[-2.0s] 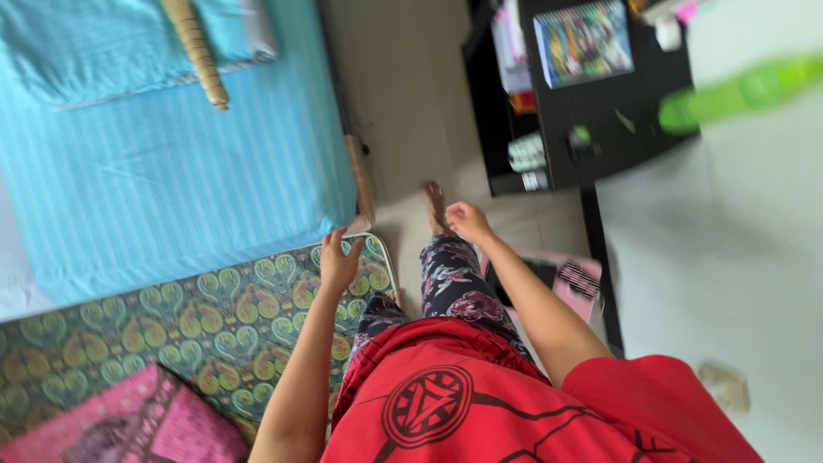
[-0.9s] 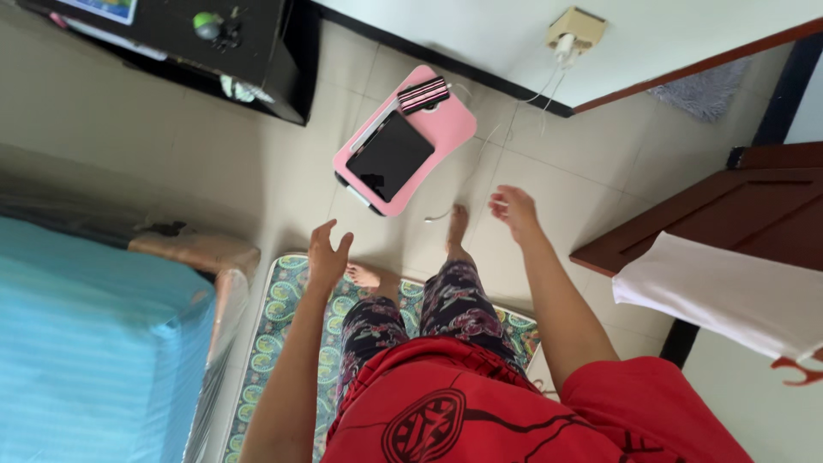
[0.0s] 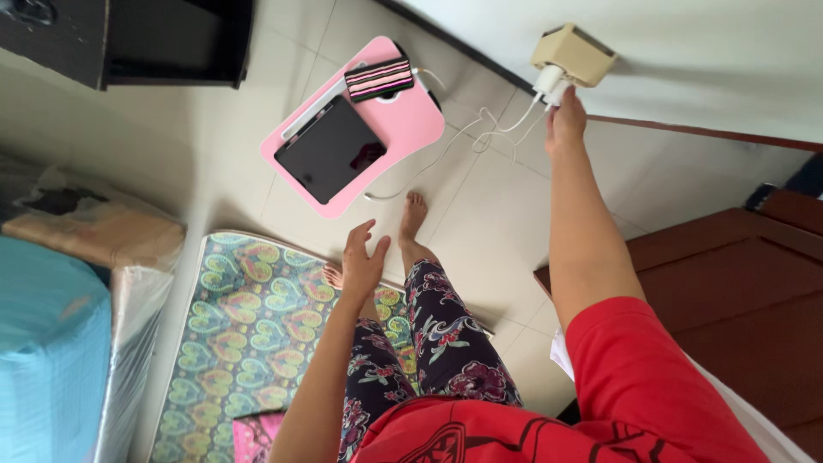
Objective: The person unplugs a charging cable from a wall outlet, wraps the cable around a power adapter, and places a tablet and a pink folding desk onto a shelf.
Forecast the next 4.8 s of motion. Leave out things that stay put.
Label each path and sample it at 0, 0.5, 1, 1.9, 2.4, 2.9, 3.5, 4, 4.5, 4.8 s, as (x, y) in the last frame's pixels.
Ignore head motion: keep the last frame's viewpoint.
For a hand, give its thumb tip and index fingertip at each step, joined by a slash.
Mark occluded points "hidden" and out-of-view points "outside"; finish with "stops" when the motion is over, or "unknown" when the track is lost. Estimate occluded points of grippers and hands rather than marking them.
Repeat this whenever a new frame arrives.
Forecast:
white power adapter with cable: (558, 91) (556, 94) (517, 170) (345, 306) (346, 263) (351, 233) (357, 197) (362, 199) (368, 206) (366, 209)
black smartphone: (379, 80) (379, 80) (379, 80) (379, 80) (379, 80) (379, 80) (379, 80) (385, 91) (393, 118) (394, 120)
left hand: (387, 239)/(373, 221) (391, 257)/(378, 241) (384, 267)/(371, 252) (371, 285)/(371, 287) (367, 253)/(369, 266) (364, 229)/(367, 232) (370, 200)/(373, 206) (376, 204)/(376, 204) (382, 209)/(382, 215) (380, 212)/(380, 217)
right hand: (573, 84)/(563, 87) (572, 85)/(561, 84) (533, 160)/(527, 158) (355, 311)/(350, 290) (396, 248)/(399, 225) (441, 127)/(447, 117) (430, 83)/(422, 66) (431, 107)/(432, 107) (427, 146)/(429, 146) (429, 154)/(432, 156)

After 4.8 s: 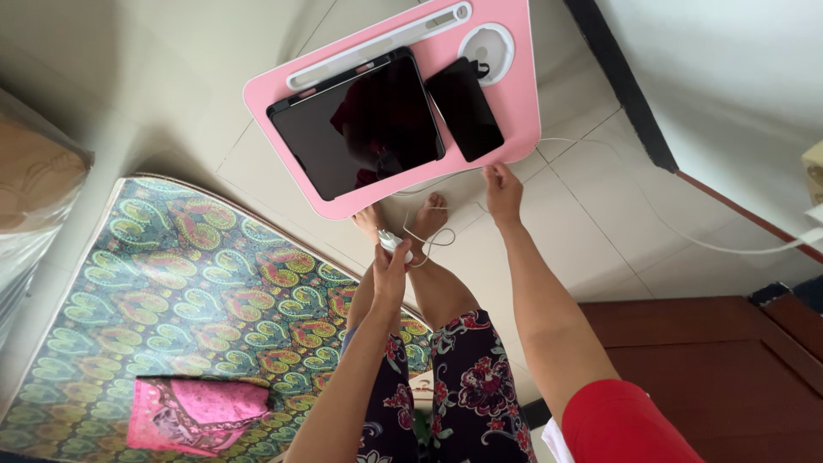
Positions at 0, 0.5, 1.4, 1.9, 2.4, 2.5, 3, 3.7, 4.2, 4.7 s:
white power adapter with cable: (395, 246) (382, 278) hidden outside outside outside outside outside hidden hidden
left hand: (406, 243)/(400, 242) (402, 278)/(399, 271) unknown
right hand: (487, 168)/(487, 169) (424, 254)/(416, 260) outside outside outside outside outside outside/(15, 443) outside outside

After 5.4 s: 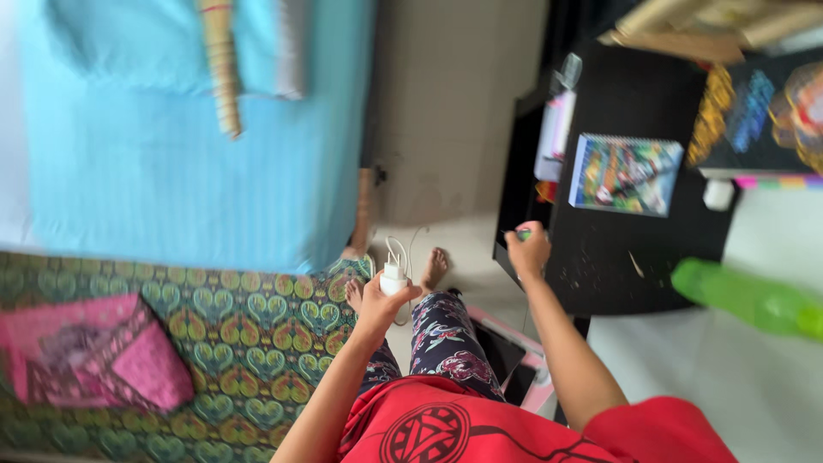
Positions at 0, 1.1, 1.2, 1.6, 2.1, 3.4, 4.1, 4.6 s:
white power adapter with cable: (393, 279) outside outside outside outside outside outside outside
keys with green ball keychain: (523, 235) outside outside outside outside outside outside outside
left hand: (417, 291)/(408, 283) outside outside outside outside outside outside outside
right hand: (509, 232)/(521, 228) outside outside outside outside outside outside outside

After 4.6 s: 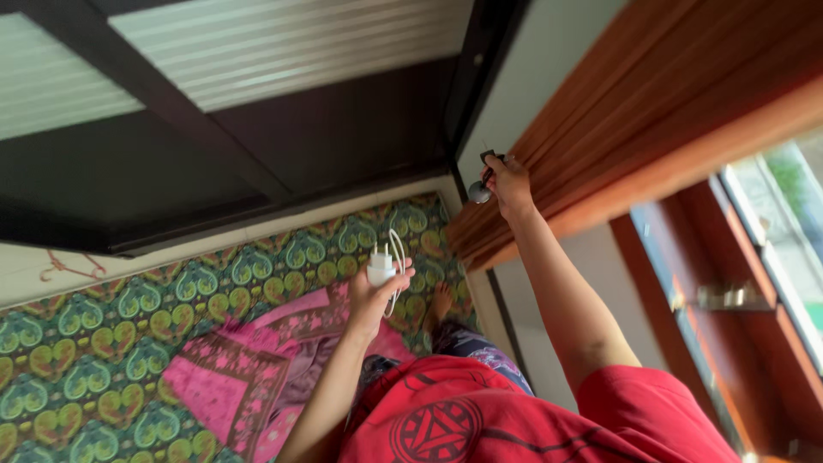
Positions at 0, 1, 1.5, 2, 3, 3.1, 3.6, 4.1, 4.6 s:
white power adapter with cable: (381, 269) (394, 146) (396, 144) (382, 146) outside outside outside outside outside
keys with green ball keychain: (485, 177) (484, 99) (477, 92) (477, 87) (477, 87) (477, 87) hidden hidden hidden
left hand: (404, 275)/(399, 262) (416, 151)/(409, 141) (417, 148)/(410, 138) (404, 148)/(395, 138) (289, 462)/(279, 459) outside outside outside outside
right hand: (489, 157)/(486, 163) (488, 93)/(488, 99) (486, 88)/(486, 95) (479, 104)/(503, 125) (362, 421)/(297, 395) outside outside outside outside

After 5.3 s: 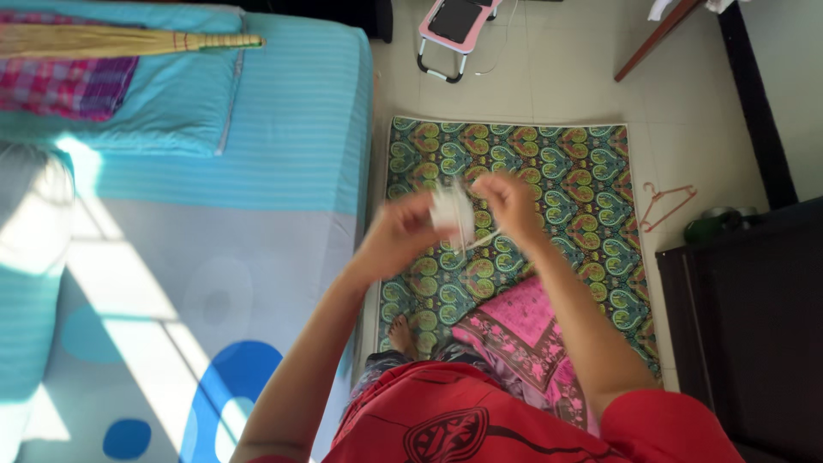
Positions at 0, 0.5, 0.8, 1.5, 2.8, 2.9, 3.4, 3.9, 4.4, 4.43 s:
white power adapter with cable: (450, 212) (403, 91) (452, 78) outside (452, 5) outside outside outside outside outside
left hand: (451, 232)/(458, 207) (410, 100)/(403, 88) (456, 84)/(449, 73) outside (454, 8)/(456, 2) (457, 1)/outside outside outside outside outside
right hand: (478, 186)/(474, 184) (451, 128)/(452, 123) (484, 38)/(485, 31) (475, 22)/(477, 22) outside outside (462, 23)/(450, 11) outside (447, 34)/(441, 37) (447, 34)/(442, 36)

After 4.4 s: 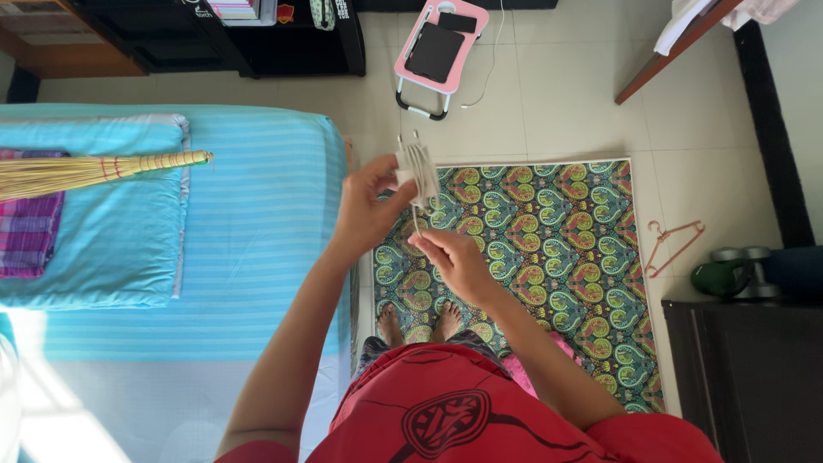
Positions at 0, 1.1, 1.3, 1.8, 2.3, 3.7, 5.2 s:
white power adapter with cable: (415, 174) (454, 216) (469, 229) (475, 219) (428, 163) outside hidden
left hand: (416, 187)/(417, 166) (476, 218)/(467, 229) (477, 204)/(483, 222) (475, 186)/(479, 204) (419, 132)/(434, 144) outside outside
right hand: (423, 244)/(417, 239) (485, 202)/(485, 191) (498, 205)/(494, 195) (497, 197)/(489, 199) (443, 145)/(438, 143) outside outside

